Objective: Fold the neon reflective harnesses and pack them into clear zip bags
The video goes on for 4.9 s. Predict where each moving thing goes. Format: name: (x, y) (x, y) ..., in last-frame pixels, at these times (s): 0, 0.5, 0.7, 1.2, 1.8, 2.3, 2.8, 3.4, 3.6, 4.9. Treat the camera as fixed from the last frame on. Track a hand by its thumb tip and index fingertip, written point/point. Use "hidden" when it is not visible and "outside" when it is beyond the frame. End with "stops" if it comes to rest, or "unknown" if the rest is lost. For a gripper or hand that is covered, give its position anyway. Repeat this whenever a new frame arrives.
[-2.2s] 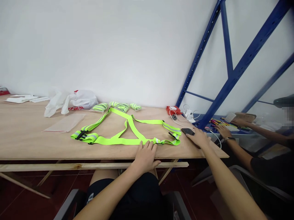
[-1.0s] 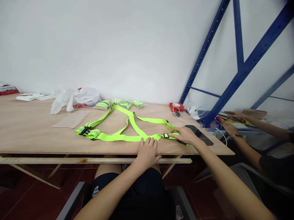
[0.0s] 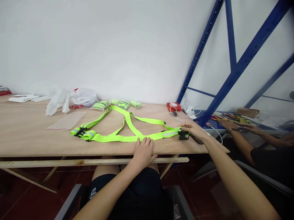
left hand: (157, 155)/(154, 141) (157, 155)/(153, 141) (156, 156)/(151, 142) (158, 157)/(152, 141) (155, 151)/(150, 139) (155, 140)/(152, 134) (144, 141)/(145, 135) (143, 143)/(141, 139) stops
right hand: (179, 128)/(178, 128) (177, 135)/(174, 133) (182, 137)/(184, 130) (187, 136)/(185, 131) (151, 136)/(146, 131) (165, 140)/(164, 131) (168, 137)/(163, 131) (151, 129)/(148, 122) (147, 127)/(141, 122) (159, 116)/(159, 115)

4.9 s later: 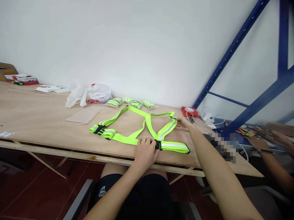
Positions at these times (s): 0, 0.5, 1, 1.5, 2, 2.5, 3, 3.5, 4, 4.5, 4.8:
left hand: (158, 149)/(155, 145) (158, 149)/(155, 145) (158, 149)/(155, 146) (158, 149)/(155, 146) (158, 150)/(155, 146) (158, 150)/(155, 146) (158, 150)/(156, 146) (158, 149)/(156, 146) (104, 121)/(99, 122) (104, 131)/(97, 133) (95, 126)/(93, 129)
right hand: (175, 121)/(174, 120) (171, 110)/(169, 108) (165, 111)/(166, 107) (164, 106)/(166, 105) (166, 108)/(165, 105) (172, 104)/(171, 105) unknown

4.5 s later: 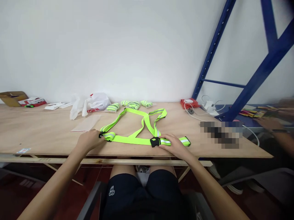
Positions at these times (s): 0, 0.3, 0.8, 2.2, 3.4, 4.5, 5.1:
left hand: (104, 136)/(99, 138) (96, 132)/(95, 135) (77, 130)/(77, 132) (139, 144)/(142, 140) (145, 145)/(147, 140) (116, 144)/(117, 136) (116, 147)/(118, 138)
right hand: (160, 144)/(159, 138) (160, 144)/(159, 137) (162, 144)/(161, 140) (156, 144)/(154, 137) (155, 145)/(154, 138) (180, 141)/(176, 134) (183, 142)/(178, 135)

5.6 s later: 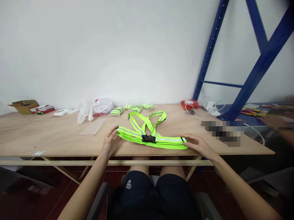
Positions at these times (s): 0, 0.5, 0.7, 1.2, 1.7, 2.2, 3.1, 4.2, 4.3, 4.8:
neon yellow reflective harness: (147, 128) (147, 131) (147, 131) (145, 132) (146, 131) (146, 132) (147, 132) (149, 137) stops
left hand: (118, 130)/(119, 126) (121, 143)/(124, 136) (117, 145)/(122, 139) (117, 152)/(122, 146) (149, 161)/(153, 145) (148, 161)/(153, 146) (150, 161)/(153, 146) (153, 111)/(152, 111) (153, 109)/(150, 111) (148, 110)/(145, 110)
right hand: (183, 142)/(177, 137) (185, 142)/(181, 136) (186, 144)/(182, 139) (183, 149)/(179, 144) (156, 132)/(148, 128) (148, 125)/(148, 126) (152, 109)/(154, 111) (155, 115)/(156, 117) stops

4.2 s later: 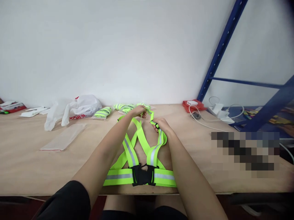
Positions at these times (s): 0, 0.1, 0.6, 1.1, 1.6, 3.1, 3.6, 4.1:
left hand: (150, 116)/(149, 116) (149, 113)/(146, 115) (143, 115)/(139, 114) (143, 118)/(137, 116) (143, 113)/(139, 113) (121, 120)/(125, 116) (125, 117)/(127, 113) (127, 118)/(130, 114)
right hand: (152, 122)/(154, 125) (151, 122)/(154, 124) (151, 121)/(152, 124) (158, 117)/(158, 119) (160, 115)/(160, 117) (129, 140)/(129, 135) (128, 135)/(128, 122) (129, 131)/(129, 123)

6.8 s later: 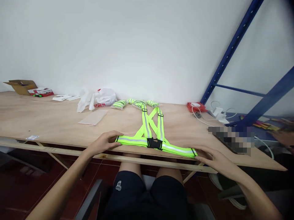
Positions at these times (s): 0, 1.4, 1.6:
left hand: (121, 143)/(124, 135) (118, 139)/(121, 132) (124, 129)/(126, 122)
right hand: (193, 155)/(188, 146) (155, 159)/(150, 147) (156, 160)/(150, 147)

